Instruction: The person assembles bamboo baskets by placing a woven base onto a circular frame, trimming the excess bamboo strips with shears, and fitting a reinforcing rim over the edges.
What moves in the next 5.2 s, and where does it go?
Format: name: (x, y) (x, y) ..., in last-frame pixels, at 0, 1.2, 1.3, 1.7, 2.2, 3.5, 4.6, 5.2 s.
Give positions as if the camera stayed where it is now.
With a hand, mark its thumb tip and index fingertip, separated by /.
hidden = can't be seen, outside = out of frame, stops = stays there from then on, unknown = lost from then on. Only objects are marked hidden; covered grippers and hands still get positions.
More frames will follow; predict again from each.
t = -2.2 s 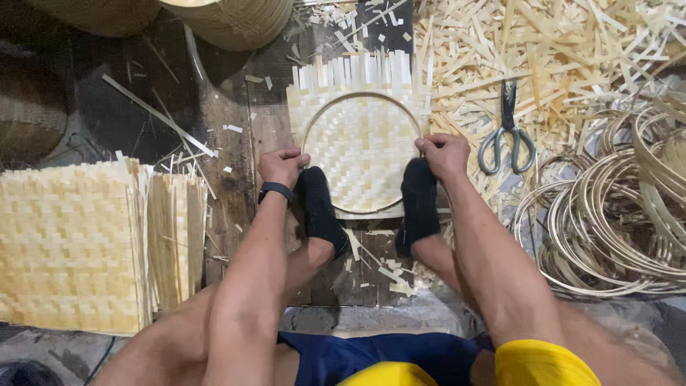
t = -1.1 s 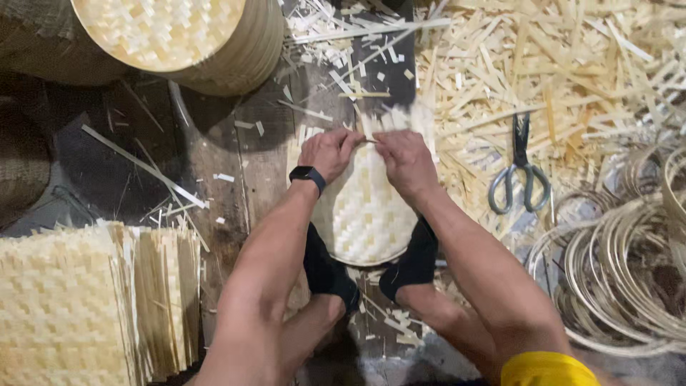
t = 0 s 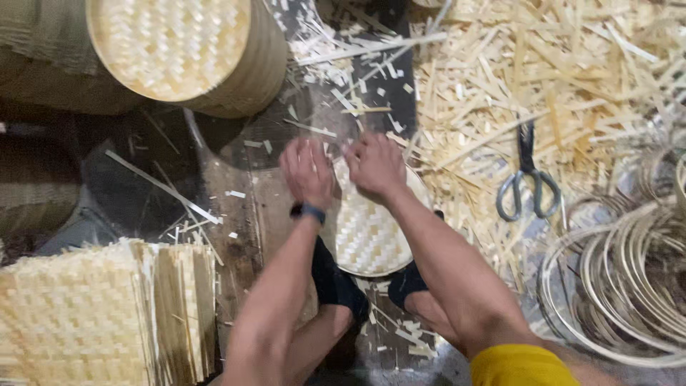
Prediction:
woven bamboo mat (tray base): (373, 223) (359, 272) (357, 271) (294, 193) (384, 164) (326, 205) (320, 266) (315, 276)
bamboo rim hoop: (375, 214) (349, 232) (345, 221) (348, 217) (361, 228) (367, 229) (366, 235) (368, 239)
round wooden mold: hidden (350, 225) (344, 218) (348, 213) (367, 226) (371, 226) (371, 232) (372, 237)
metal shears: (526, 176) (496, 167) (497, 164) (499, 208) (457, 220) (434, 197) (424, 206) (434, 206)
left hand: (324, 150)/(321, 154) (325, 274)/(331, 268) (315, 272)/(316, 258) (379, 226)/(322, 190) (376, 261)/(369, 202) (391, 259)/(378, 200) (395, 251)/(361, 202) (396, 251)/(350, 209)
right hand: (349, 143)/(358, 147) (485, 197)/(514, 181) (486, 197)/(515, 182) (481, 233)/(490, 234) (452, 237)/(466, 219) (445, 204)/(459, 195) (430, 209)/(446, 187) (438, 220)/(452, 199)

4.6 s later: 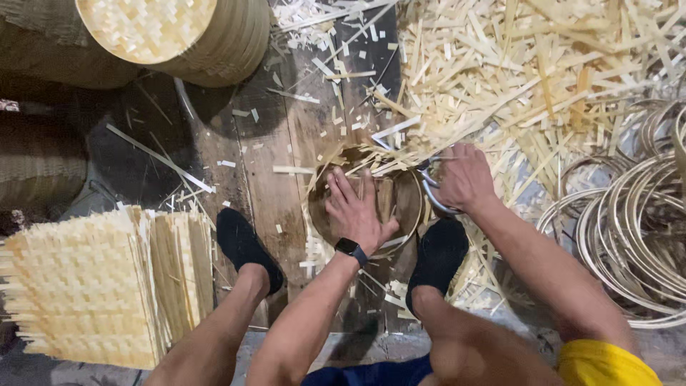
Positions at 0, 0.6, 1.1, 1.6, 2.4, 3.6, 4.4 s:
woven bamboo mat (tray base): (319, 231) (314, 239) (303, 235) (298, 223) (306, 208) hidden hidden
metal shears: (429, 177) (440, 177) (436, 182) (438, 178) (427, 176) (428, 191) (411, 172)
left hand: (394, 220)/(359, 169) (395, 220)/(346, 174) (387, 221)/(347, 175) (376, 236)/(361, 176) (385, 228)/(358, 176) (392, 226)/(361, 175) (374, 250)/(390, 198)
right hand: (433, 179)/(452, 156) (441, 190)/(459, 170) (440, 194)/(460, 186) (436, 183)/(458, 174) (435, 178)/(448, 169) stops

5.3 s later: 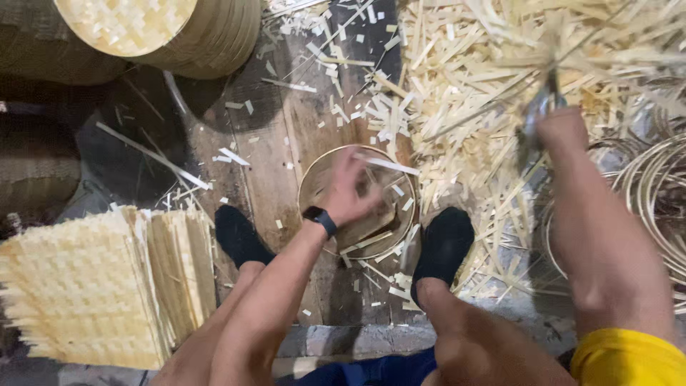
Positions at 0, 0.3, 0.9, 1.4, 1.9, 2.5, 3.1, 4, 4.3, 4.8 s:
woven bamboo mat (tray base): hidden hidden hidden hidden hidden hidden (384, 131) (289, 164) (334, 169) (352, 169)
bamboo rim hoop: (357, 203) (365, 205) (365, 204) (366, 207) (361, 179) (352, 167) (393, 141) (290, 163) (335, 169) (355, 171)
round wooden mold: (359, 209) (359, 209) (363, 207) (364, 208) (360, 179) (355, 168) (405, 152) (397, 176) (356, 165) (356, 165)
metal shears: (547, 102) (531, 118) stops
left hand: (378, 191)/(374, 157) (378, 152)/(365, 146) (325, 157)/(318, 163) (315, 183)/(309, 184) (322, 206)/(329, 206) (323, 210)/(322, 211) (357, 163)/(354, 141) (207, 148)/(226, 150) (265, 141)/(274, 142) (414, 191)/(397, 157)
right hand: (519, 120)/(555, 122) (448, 178)/(456, 167) (414, 199)/(426, 193) (417, 196)/(421, 195) (408, 201)/(410, 208) (396, 202)/(424, 172) (384, 194)/(439, 139) (434, 194)/(413, 178) (430, 200)/(423, 197) (424, 129)/(432, 114)

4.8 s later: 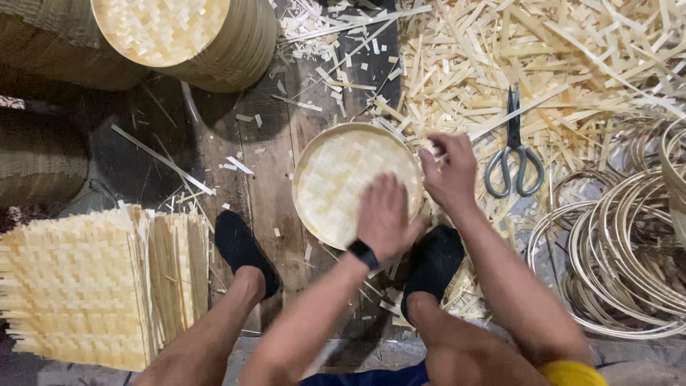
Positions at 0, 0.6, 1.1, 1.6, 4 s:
woven bamboo mat (tray base): (354, 184) (354, 178) (352, 145) outside outside
bamboo rim hoop: (356, 187) (354, 178) (352, 145) outside outside
left hand: (409, 211)/(395, 178) (379, 242)/(386, 221) (310, 202)/(329, 185) (176, 54)/(187, 37) unknown
right hand: (421, 154)/(428, 141) (446, 123)/(448, 123) (425, 233)/(427, 224) (421, 235)/(421, 228) (427, 209)/(432, 208)

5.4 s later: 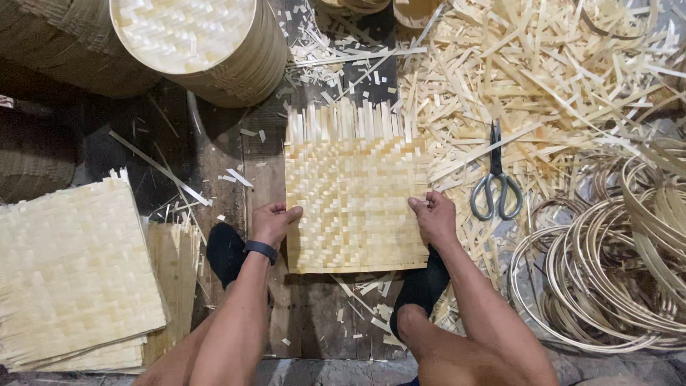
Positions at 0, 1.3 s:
square woven bamboo mat: (356, 195) (375, 194)
left hand: (299, 209)/(292, 208) (386, 190)/(372, 155)
right hand: (410, 201)/(413, 198) outside

